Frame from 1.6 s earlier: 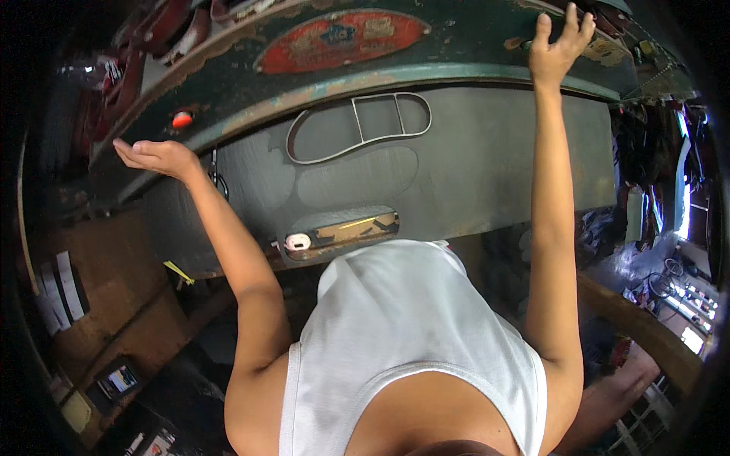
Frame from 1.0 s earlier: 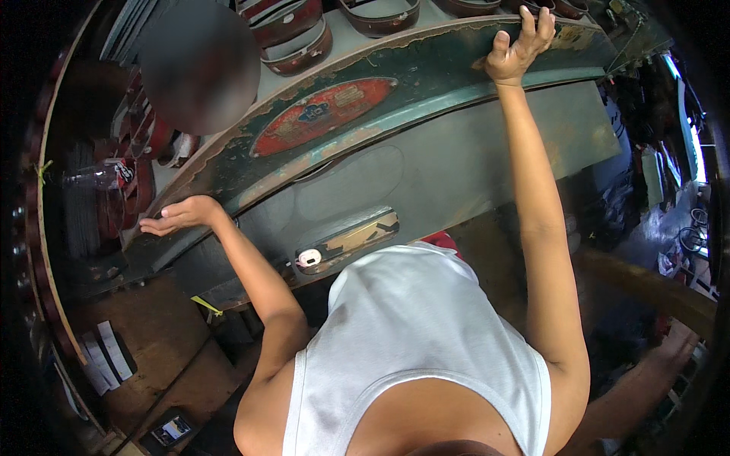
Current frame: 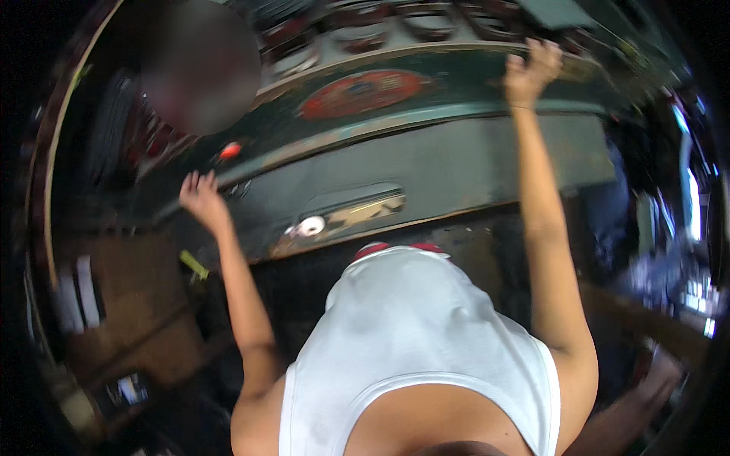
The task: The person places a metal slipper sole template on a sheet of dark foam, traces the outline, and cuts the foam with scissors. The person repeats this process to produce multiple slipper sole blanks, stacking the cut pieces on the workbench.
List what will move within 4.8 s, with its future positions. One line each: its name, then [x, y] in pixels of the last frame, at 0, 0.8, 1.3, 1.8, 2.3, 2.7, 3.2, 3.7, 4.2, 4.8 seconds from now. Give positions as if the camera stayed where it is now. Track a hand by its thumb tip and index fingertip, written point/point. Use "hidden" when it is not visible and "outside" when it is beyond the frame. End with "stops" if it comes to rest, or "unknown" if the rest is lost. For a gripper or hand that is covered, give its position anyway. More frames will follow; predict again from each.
metal sole-shaped cutting die: [359, 141] [359, 141] [359, 141] [359, 141] [359, 141] [359, 141] [369, 133] [400, 66] [363, 88] [353, 104]
dark foam sole blank: hidden hidden hidden hidden hidden hidden [362, 148] [415, 92] [369, 102] [361, 111]
sliding press table with dark cutting board: [274, 205] [291, 191] [276, 203] [267, 204] [273, 201] [280, 197] [279, 169] stops
left hand: [200, 179]/[189, 176] [272, 242]/[275, 239] [282, 238]/[281, 238] [284, 231]/[280, 229] [285, 236]/[281, 237] [291, 256]/[287, 257] [290, 162]/[305, 166] [318, 130]/[330, 132] [339, 121]/[330, 112] [314, 142]/[298, 120]
right hand: [508, 55]/[528, 36] [455, 210]/[437, 209] [462, 209]/[437, 199] [462, 203]/[437, 199] [465, 208]/[438, 200] [457, 235]/[442, 240] [361, 173]/[365, 165] [438, 83]/[417, 80] [431, 92]/[435, 83] [402, 124]/[411, 91]

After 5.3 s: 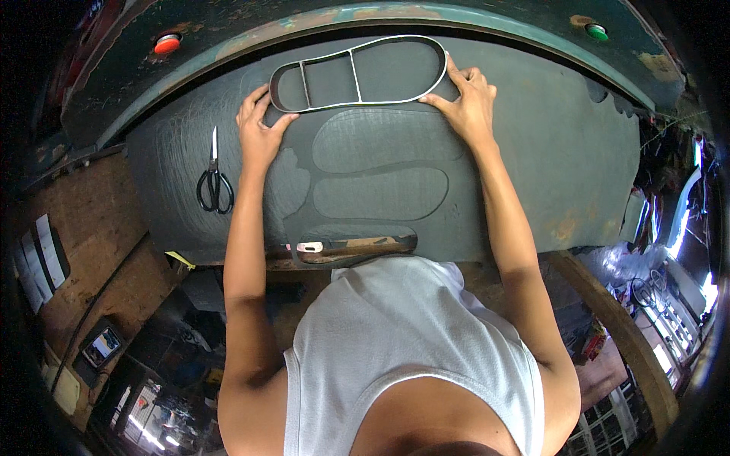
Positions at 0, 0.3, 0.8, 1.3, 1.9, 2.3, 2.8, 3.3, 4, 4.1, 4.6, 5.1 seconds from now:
sliding press table with dark cutting board: [274, 188] [274, 188] [274, 188] [274, 188] [274, 188] [274, 188] [274, 188] [274, 188] [255, 175] stops
left hand: [296, 116]/[276, 92] [297, 116]/[275, 92] [291, 117]/[272, 92] [167, 94]/[149, 79] [126, 80]/[105, 65] [135, 77]/[115, 64] [141, 75]/[121, 64] [144, 74]/[124, 62] [272, 225]/[279, 223] [281, 231]/[283, 225] [294, 232]/[292, 222] [294, 229]/[295, 225]
right hand: [421, 101]/[444, 58] [423, 102]/[444, 59] [418, 102]/[441, 58] [597, 51]/[621, 46] [633, 63]/[663, 69] [628, 66]/[659, 70] [624, 63]/[655, 69] [619, 61]/[651, 67] [406, 248]/[405, 227] [401, 248]/[404, 228] [407, 243]/[403, 222] [405, 238]/[404, 221]

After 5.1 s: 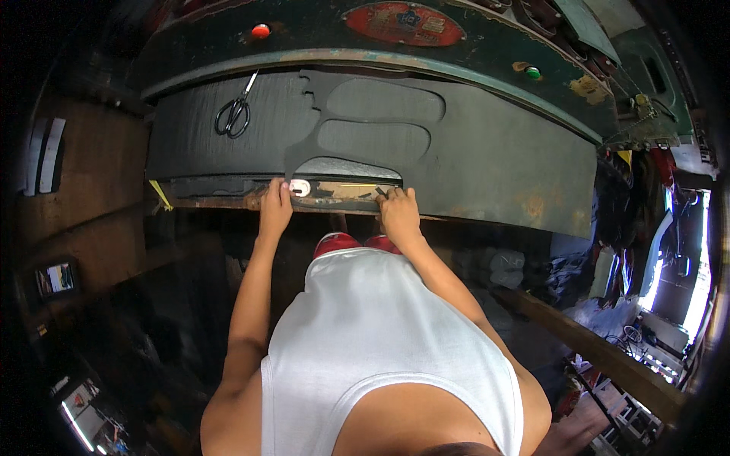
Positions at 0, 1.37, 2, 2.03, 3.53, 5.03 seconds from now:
metal sole-shaped cutting die: hidden [362, 65] [363, 67] [363, 66] [389, 168] [390, 188]
large dark foam sheet: [473, 154] [473, 154] [473, 154] [473, 154] [473, 154] [455, 137]
dark foam sole blank: hidden [369, 69] [369, 71] [369, 70] [395, 169] [397, 188]
left hand: [285, 184]/[286, 184] [315, 114]/[299, 105] [306, 100]/[289, 89] [308, 96]/[292, 84] [362, 204]/[357, 197] [302, 71]/[297, 65]
right hand: [379, 218]/[381, 201] [371, 90]/[376, 86] [371, 90]/[375, 86] [371, 88]/[376, 85] [406, 195]/[405, 187] [412, 116]/[410, 104]

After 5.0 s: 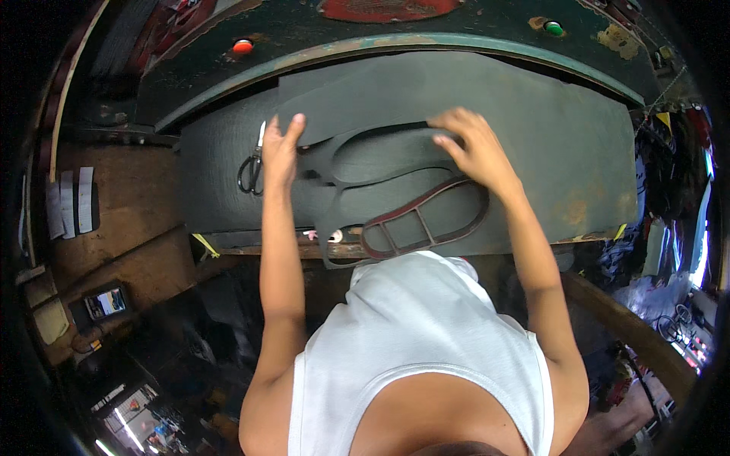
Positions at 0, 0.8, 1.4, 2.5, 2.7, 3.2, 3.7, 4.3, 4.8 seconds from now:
black-handled scissors: [253, 163] [254, 166] [274, 164] [289, 152] [293, 147] [292, 146] [298, 145] [307, 147] [300, 147]
large dark foam sheet: [490, 148] [481, 145] [463, 147] stops
left hand: [304, 115]/[300, 105] [252, 182]/[246, 177] [262, 180]/[272, 158] [283, 151]/[291, 144] [296, 144]/[292, 146] [295, 143]/[289, 145] [300, 145]/[297, 145] [308, 138]/[310, 133] [303, 138]/[304, 134]
right hand: [437, 144]/[434, 127] [362, 102]/[366, 96] [354, 97]/[351, 88] [357, 96]/[354, 92] stops

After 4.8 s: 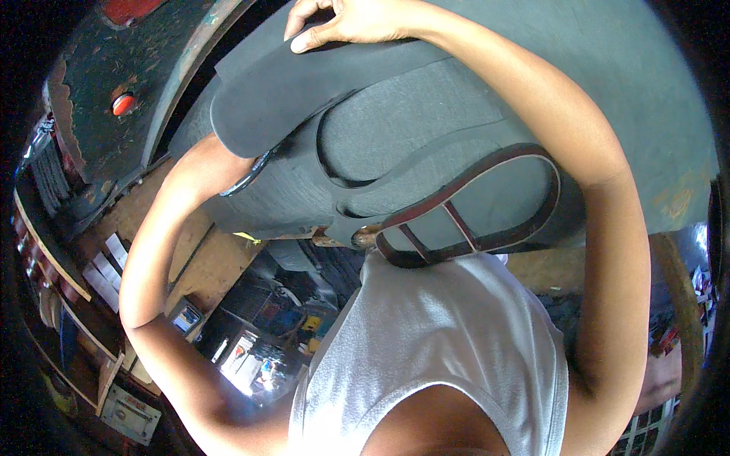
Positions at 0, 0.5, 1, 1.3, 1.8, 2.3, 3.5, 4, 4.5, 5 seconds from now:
metal sole-shaped cutting die: [469, 210] [469, 210] [469, 210] [469, 210] [469, 210] [469, 210] [469, 210] [463, 190] [478, 214] [503, 225]
black-handled scissors: [260, 163] [247, 172] [242, 174] [272, 161] [296, 131] [311, 118] [248, 172] [249, 179] stops
large dark foam sheet: [516, 105] [517, 104] [518, 105] [518, 104] [517, 103] [521, 100] [578, 79] stops
dark foam sole blank: [478, 213] [478, 213] [478, 213] [478, 213] [478, 213] [478, 213] [478, 213] [463, 193] [439, 242] [241, 167]
left hand: [260, 144]/[267, 127] [258, 161]/[263, 139] [253, 164]/[258, 140] [266, 154]/[279, 140] [285, 143]/[291, 133] [297, 124]/[313, 94] [263, 183]/[245, 174] [401, 234]/[399, 226] [406, 275]/[387, 238] [242, 208]/[235, 193]
right hand: [300, 49]/[294, 41] [299, 49]/[293, 41] [298, 49]/[291, 41] [295, 48]/[288, 39] [293, 38]/[287, 29] [293, 31]/[288, 25] [494, 231]/[515, 209] [451, 190]/[469, 171] [461, 210]/[480, 206] [489, 224]/[502, 214]

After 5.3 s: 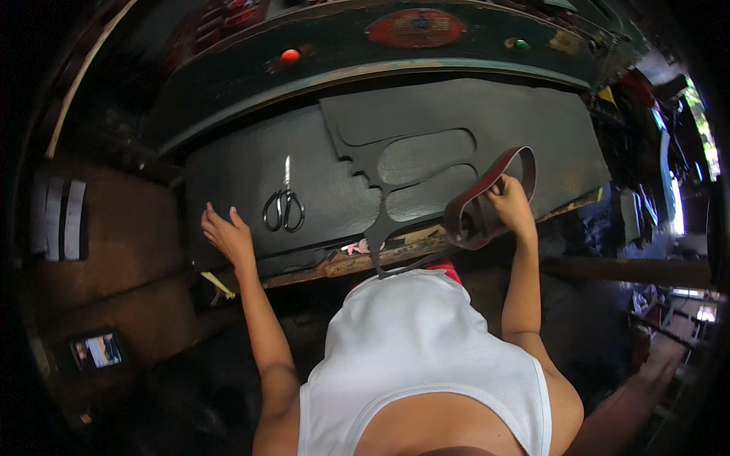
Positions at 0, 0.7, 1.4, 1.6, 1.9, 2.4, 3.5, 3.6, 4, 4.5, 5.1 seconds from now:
metal sole-shaped cutting die: [490, 199] [456, 190] [402, 170] [402, 172] [396, 171] [397, 173] [400, 175] [399, 174] [396, 163] stops
large dark foam sheet: [490, 142] [503, 158] [489, 170] stops
left hand: [238, 207]/[217, 203] [354, 190]/[343, 193] [369, 226]/[346, 184] [369, 225]/[349, 183] [361, 221]/[343, 180] [360, 223]/[339, 192] [354, 230]/[340, 189] [350, 227]/[337, 189] [305, 163]/[291, 138] [300, 78]/[281, 57] [287, 110]/[268, 91]
right hand: [485, 189]/[489, 184] [453, 172]/[455, 174] [417, 162]/[417, 149] [454, 168]/[453, 140] [443, 179]/[444, 148] [444, 179]/[446, 152] [449, 184]/[451, 155] [451, 182]/[452, 154] [503, 126]/[501, 111] [538, 58]/[556, 49] [552, 79]/[570, 69]

